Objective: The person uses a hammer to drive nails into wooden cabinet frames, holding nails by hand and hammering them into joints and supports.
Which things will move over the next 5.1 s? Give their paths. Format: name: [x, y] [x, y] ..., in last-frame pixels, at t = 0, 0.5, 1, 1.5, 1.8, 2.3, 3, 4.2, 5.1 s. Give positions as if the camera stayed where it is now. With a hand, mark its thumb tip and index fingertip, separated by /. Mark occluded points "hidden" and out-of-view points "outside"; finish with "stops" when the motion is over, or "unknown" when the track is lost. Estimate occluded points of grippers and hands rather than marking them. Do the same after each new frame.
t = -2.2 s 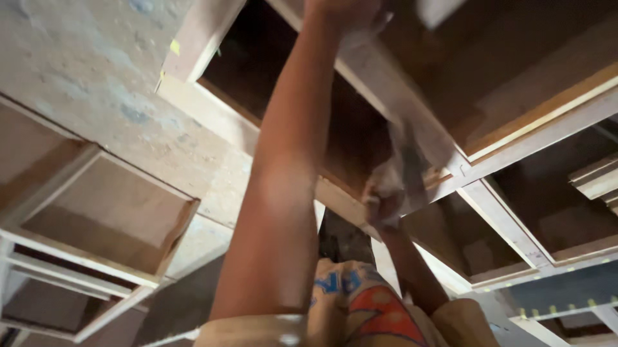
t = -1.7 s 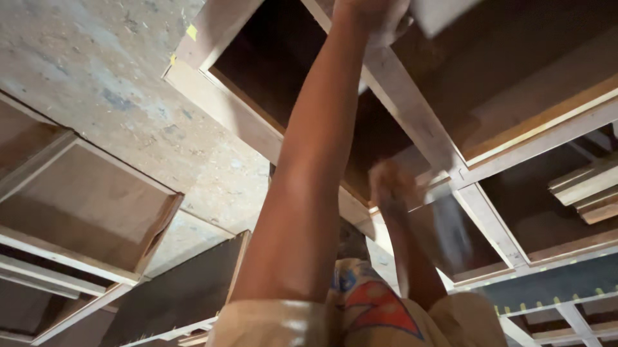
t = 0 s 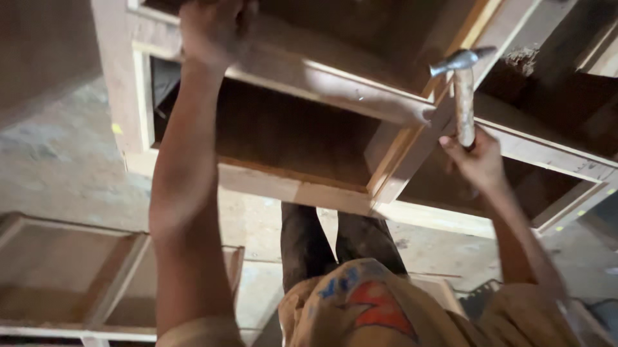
wooden-handled hammer: [464, 101] [464, 97] [467, 101] [468, 133] [384, 172] [380, 154] [418, 218] [361, 152] [462, 152]
left hand: [254, 10]/[252, 20] [367, 57]/[348, 68] [374, 60]/[351, 68] [357, 56]/[335, 65] [342, 61]/[333, 61] [344, 57]/[332, 58] [340, 63]/[325, 69] [343, 56]/[329, 63] [343, 57]/[331, 55]
right hand: [446, 142]/[452, 139] [480, 138]/[488, 126] [490, 138]/[497, 125] [467, 167]/[480, 158] [408, 195]/[413, 177] [403, 174]/[411, 154] [368, 192]/[371, 183] [352, 177]/[356, 174] [437, 180]/[442, 184]

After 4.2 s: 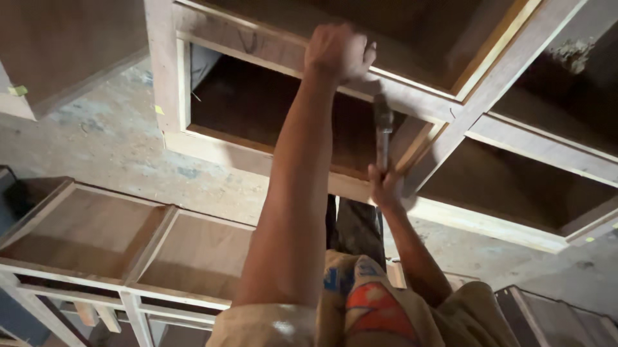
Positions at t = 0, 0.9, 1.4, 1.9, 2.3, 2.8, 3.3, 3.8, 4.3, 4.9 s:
wooden-handled hammer: [383, 143] [489, 151] [506, 102] [520, 89] [490, 113] [475, 167] [498, 260] [472, 151] [551, 219] [492, 190]
left hand: [372, 45]/[358, 52] [373, 46]/[361, 45] [441, 62]/[422, 66] [442, 60]/[425, 66] [443, 62]/[425, 69] [444, 67]/[427, 69] [444, 68]/[433, 64] [449, 60]/[429, 65] [447, 66]/[426, 70] [444, 62]/[427, 64]
right hand: [372, 167]/[377, 164] [459, 177]/[464, 182] [523, 146]/[539, 133] [526, 143]/[543, 130] [521, 148]/[535, 136] [461, 197]/[467, 196] [450, 198]/[456, 198] [459, 178]/[461, 187] [460, 189]/[454, 187] [456, 204]/[479, 186]

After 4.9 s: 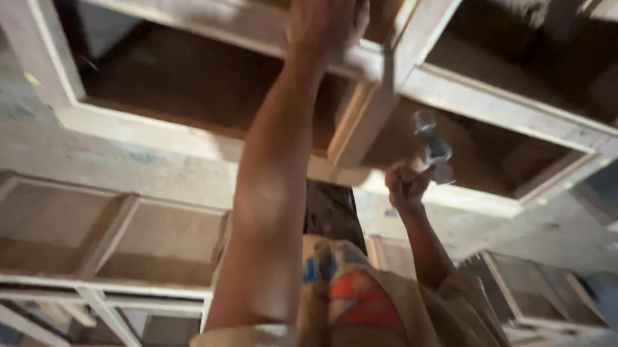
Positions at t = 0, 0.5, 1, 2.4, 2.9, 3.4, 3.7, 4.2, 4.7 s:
wooden-handled hammer: [428, 159] [416, 168] [510, 146] [529, 162] [559, 174] [472, 129] [447, 121] [489, 117] [517, 142]
left hand: [362, 13]/[346, 16] [357, 8]/[352, 3] unknown
right hand: [393, 176]/[415, 155] [392, 193]/[396, 203] [451, 165]/[453, 166] [480, 182]/[482, 190] [493, 204]/[497, 187] [469, 181]/[463, 164] [457, 166]/[456, 149] [465, 160]/[467, 155] [446, 174]/[462, 168]

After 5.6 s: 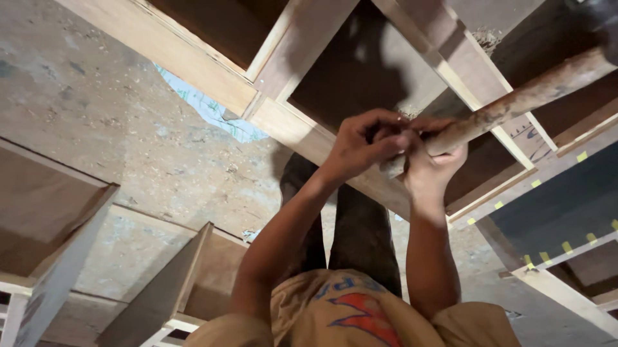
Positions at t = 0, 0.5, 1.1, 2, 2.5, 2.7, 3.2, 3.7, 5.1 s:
wooden-handled hammer: [512, 104] [534, 103] [462, 111] [494, 124] [475, 165] [489, 176] [540, 166] [531, 160] [581, 190]
left hand: [399, 131]/[402, 118] [462, 69]/[464, 59] [456, 62]/[464, 53] [429, 127]/[438, 121] [406, 160]/[417, 166] [429, 200]/[429, 197] [467, 182]/[470, 175] [498, 106]/[501, 101] [502, 125]/[501, 120]
right hand: [407, 132]/[424, 127] [469, 146]/[474, 138] [452, 158]/[452, 154] [442, 157]/[454, 154] [425, 193]/[432, 191] [441, 203]/[449, 201] [495, 199]/[501, 193] [513, 199]/[510, 189] [522, 206]/[519, 207]

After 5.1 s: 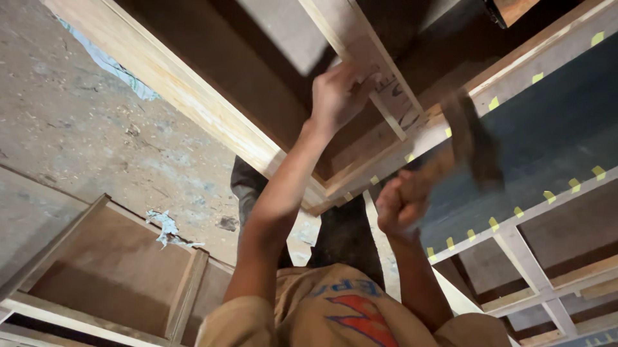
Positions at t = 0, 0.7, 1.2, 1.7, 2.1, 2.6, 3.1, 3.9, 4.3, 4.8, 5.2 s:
wooden-handled hammer: [442, 164] [449, 145] [484, 168] [467, 169] [459, 170] [467, 168] [474, 160] [493, 163] [480, 168] [419, 196] [408, 192]
bunch of small nails: hidden [386, 169] [385, 171] [400, 183] [413, 182] hidden hidden hidden hidden hidden hidden
left hand: [367, 77]/[365, 70] [382, 146]/[394, 139] [384, 147]/[400, 158] [396, 161]/[411, 169] [410, 170]/[416, 176] [433, 183]/[428, 186] [437, 200]/[419, 193] [431, 204]/[443, 202] [418, 140]/[425, 136] [420, 135]/[434, 131] [420, 135]/[430, 132]
right hand: [388, 178]/[388, 181] [383, 171]/[395, 167] [409, 182]/[418, 180] [401, 187]/[421, 183] [407, 189]/[422, 186] [412, 190]/[427, 188] [423, 190]/[430, 188] [443, 201]/[456, 178] [430, 193]/[442, 185] [399, 221]/[400, 215] [392, 218]/[395, 215]

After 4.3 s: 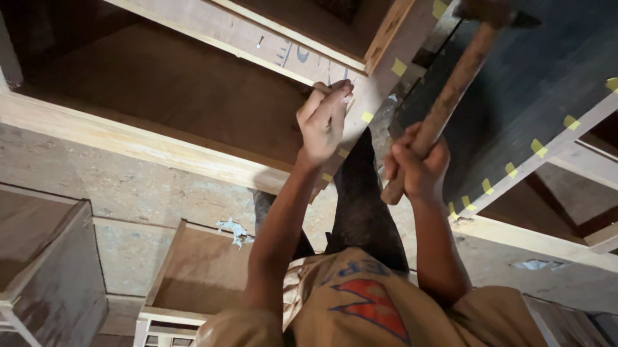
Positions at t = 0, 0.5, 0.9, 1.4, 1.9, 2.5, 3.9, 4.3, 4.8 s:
wooden-handled hammer: [452, 93] [398, 149] [387, 148] [393, 138] outside outside outside outside outside
left hand: [350, 95]/[350, 89] [352, 87]/[356, 79] [352, 86]/[354, 81] [347, 89]/[352, 79] [253, 90]/[265, 90] outside outside outside outside
right hand: [397, 146]/[410, 132] [379, 187]/[383, 178] [374, 184]/[381, 178] [378, 177]/[380, 166] [409, 65]/[412, 59] outside outside outside outside

